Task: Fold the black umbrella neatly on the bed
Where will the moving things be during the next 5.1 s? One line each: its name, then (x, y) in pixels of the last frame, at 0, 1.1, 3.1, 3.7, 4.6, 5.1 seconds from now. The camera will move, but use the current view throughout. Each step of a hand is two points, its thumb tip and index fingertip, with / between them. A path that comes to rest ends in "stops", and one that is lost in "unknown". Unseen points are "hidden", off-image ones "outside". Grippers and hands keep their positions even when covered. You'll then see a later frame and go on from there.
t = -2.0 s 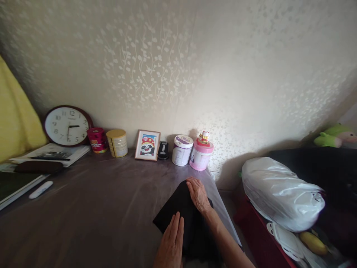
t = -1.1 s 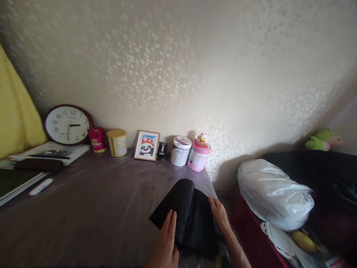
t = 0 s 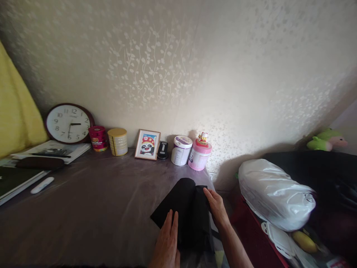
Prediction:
black folding umbrella: (184, 214) (182, 214) (182, 214) (182, 213) (179, 212) (176, 211)
left hand: (171, 252)/(178, 214) (175, 242)/(183, 219) (168, 245)/(177, 213) (169, 246)/(177, 213) (170, 246)/(176, 216) (172, 238)/(175, 224)
right hand: (204, 189)/(202, 195) (176, 191)/(173, 192) unknown

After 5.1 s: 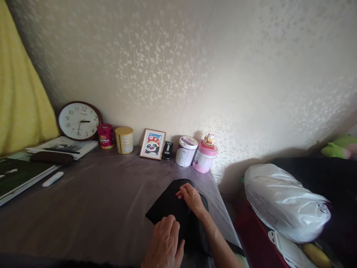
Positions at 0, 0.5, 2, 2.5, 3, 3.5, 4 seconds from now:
black folding umbrella: (180, 213) (181, 213) (193, 213) (192, 216) (192, 219) (195, 222) (192, 222)
left hand: (175, 240)/(179, 227) (170, 246)/(184, 217) (172, 240)/(173, 215) unknown
right hand: (181, 187)/(179, 191) (179, 198)/(174, 197) (219, 204)/(214, 202) unknown

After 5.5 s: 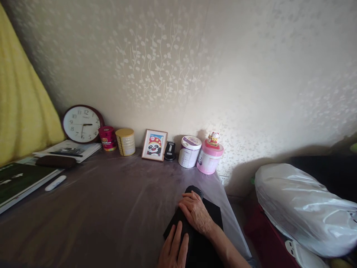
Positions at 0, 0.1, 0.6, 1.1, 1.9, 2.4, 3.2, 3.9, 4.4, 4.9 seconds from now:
left hand: (178, 246)/(187, 232) (176, 245)/(185, 230) (171, 253)/(185, 229) (168, 263)/(179, 227) (167, 265)/(175, 232) (172, 259)/(181, 232) (168, 261)/(177, 227) (172, 260)/(177, 226) outside/(175, 227) outside/(174, 227)
right hand: (182, 204)/(178, 208) (185, 194)/(181, 198) (221, 199)/(218, 198) (214, 220)/(213, 219) (181, 205)/(179, 210) (176, 215)/(171, 219) (183, 194)/(179, 200) (218, 222)/(217, 218) (201, 210)/(198, 208) (183, 205)/(184, 200)

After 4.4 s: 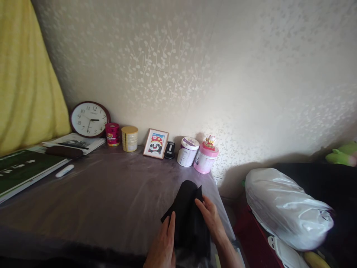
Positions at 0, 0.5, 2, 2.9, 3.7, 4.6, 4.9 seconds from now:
left hand: (166, 252)/(174, 214) (165, 252)/(172, 214) (170, 240)/(175, 217) (168, 247)/(172, 212) (165, 251)/(172, 216) (165, 247)/(173, 216) (164, 248)/(172, 216)
right hand: (196, 199)/(194, 199) (181, 196)/(181, 192) (180, 187)/(177, 194) (204, 208)/(204, 209) (180, 196)/(180, 195) (175, 206)/(171, 207) (179, 195)/(174, 197)

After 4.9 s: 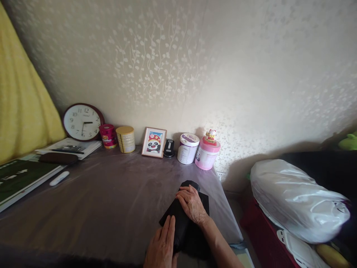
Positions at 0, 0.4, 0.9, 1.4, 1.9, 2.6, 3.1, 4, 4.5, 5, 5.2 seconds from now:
left hand: (167, 252)/(174, 218) (168, 251)/(174, 217) (169, 250)/(174, 217) (169, 251)/(173, 217) (169, 250)/(170, 215) (166, 251)/(171, 218) (166, 253)/(171, 216) (165, 230)/(170, 223) (173, 241)/(176, 225) (170, 250)/(173, 219) (169, 252)/(170, 221)
right hand: (179, 196)/(175, 198) (192, 181)/(189, 180) (209, 207)/(206, 206) (193, 203)/(195, 196) (179, 202)/(178, 198) (178, 208)/(172, 206) (186, 183)/(181, 185) unknown

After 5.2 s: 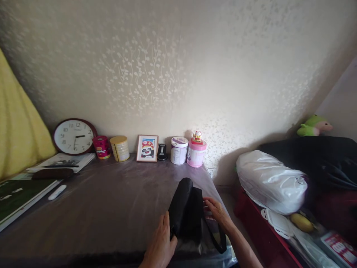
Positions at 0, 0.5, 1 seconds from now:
right hand: (205, 200)/(201, 200) (214, 220)/(214, 224) (186, 200)/(184, 195)

